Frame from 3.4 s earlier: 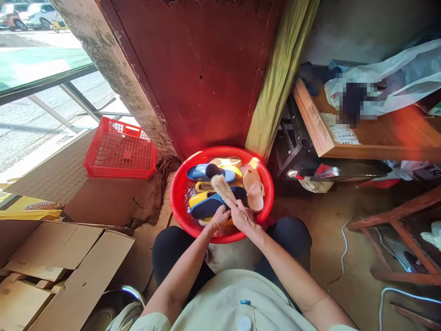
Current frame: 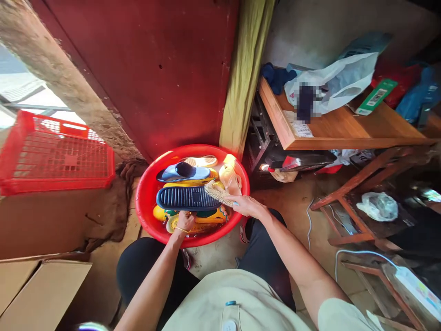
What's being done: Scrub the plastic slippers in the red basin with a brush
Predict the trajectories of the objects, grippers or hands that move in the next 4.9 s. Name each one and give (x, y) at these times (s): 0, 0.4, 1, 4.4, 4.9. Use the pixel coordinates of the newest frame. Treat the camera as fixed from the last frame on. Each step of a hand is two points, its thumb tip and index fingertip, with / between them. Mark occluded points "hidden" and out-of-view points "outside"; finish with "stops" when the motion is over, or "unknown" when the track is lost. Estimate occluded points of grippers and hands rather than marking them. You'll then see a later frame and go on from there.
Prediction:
scrub brush with light blue handle: (219, 193) (231, 194) (217, 189) hidden hidden
navy blue slipper: (188, 198) (187, 193) (187, 191) (201, 186) (201, 186)
blue slipper with ribbed sole: (183, 172) (183, 172) (183, 172) (187, 185) (189, 184)
left hand: (198, 211)/(198, 210) (197, 209)/(195, 210) (209, 194)/(207, 193) (182, 189)/(171, 180) (179, 187)/(174, 177)
right hand: (234, 207)/(223, 198) (238, 206)/(230, 197) (225, 203)/(218, 192) unknown

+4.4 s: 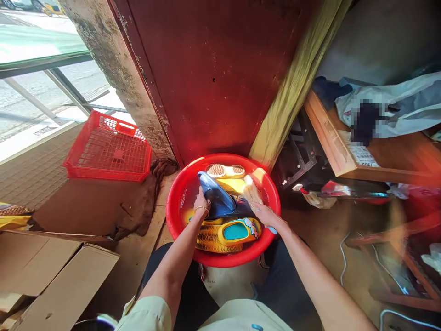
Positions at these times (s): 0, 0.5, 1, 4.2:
blue slipper with ribbed sole: (216, 195) (218, 195) (210, 194) (188, 209)
yellow clog with pale insole: (193, 217) (193, 217) (193, 217) (216, 198)
left hand: (210, 198)/(200, 186) (208, 196)/(204, 184) (207, 187)/(207, 186) (222, 206)/(215, 189)

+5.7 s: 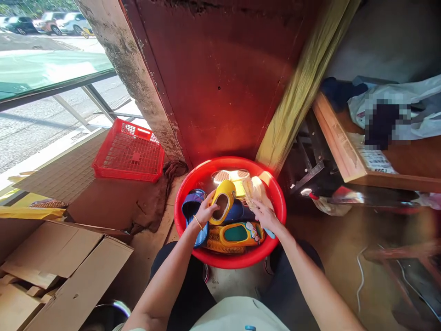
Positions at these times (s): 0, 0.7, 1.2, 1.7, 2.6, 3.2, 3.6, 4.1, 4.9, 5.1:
scrub brush with light blue handle: (252, 200) (261, 203) (262, 202) (231, 219) (260, 204) (263, 205) (260, 206) (248, 205) (250, 212) (237, 215)
yellow clog with pale insole: (222, 202) (218, 212) stops
peach slipper: (231, 176) (231, 176) (229, 168) (218, 195) (211, 191) (217, 181) stops
yellow cartoon slipper with teal insole: (238, 188) (238, 188) (238, 188) (238, 188) (238, 188) (243, 185) (236, 178) (226, 191) (213, 203) (217, 202)
left hand: (220, 208)/(220, 193) (228, 183)/(228, 173) (221, 178)/(221, 172) (210, 191)/(224, 195) (205, 187)/(210, 188) (247, 195)/(240, 176) (238, 188)/(232, 167) (230, 201)/(220, 178) (207, 199)/(218, 196) (212, 191)/(222, 189)
right hand: (255, 207)/(252, 199) (262, 211)/(258, 204) (261, 210)/(257, 201) (240, 239)/(234, 223) (260, 215)/(258, 206) (263, 209)/(262, 203) (258, 204)/(256, 197) (248, 221)/(244, 208) (254, 225)/(249, 211) (243, 230)/(236, 217)

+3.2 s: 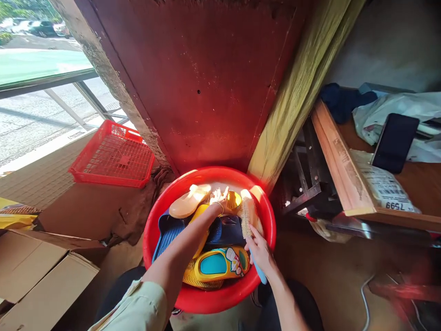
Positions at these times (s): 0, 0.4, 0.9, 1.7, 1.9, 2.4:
scrub brush with light blue handle: (249, 228) (244, 231) (226, 233) (228, 242) (210, 247) (255, 279)
yellow cartoon slipper with teal insole: (231, 200) (218, 195) (203, 213) (186, 227) (191, 224) (209, 206)
left hand: (233, 213)/(228, 190) (219, 208)/(216, 181) (203, 229)/(197, 196) (175, 225)/(194, 217) (183, 214)/(200, 208) (207, 211)/(204, 197)
right hand: (247, 235)/(249, 225) (240, 230)/(241, 219) (224, 255)/(222, 236) (231, 261)/(227, 239) (214, 269)/(210, 248) (254, 295)/(252, 271)

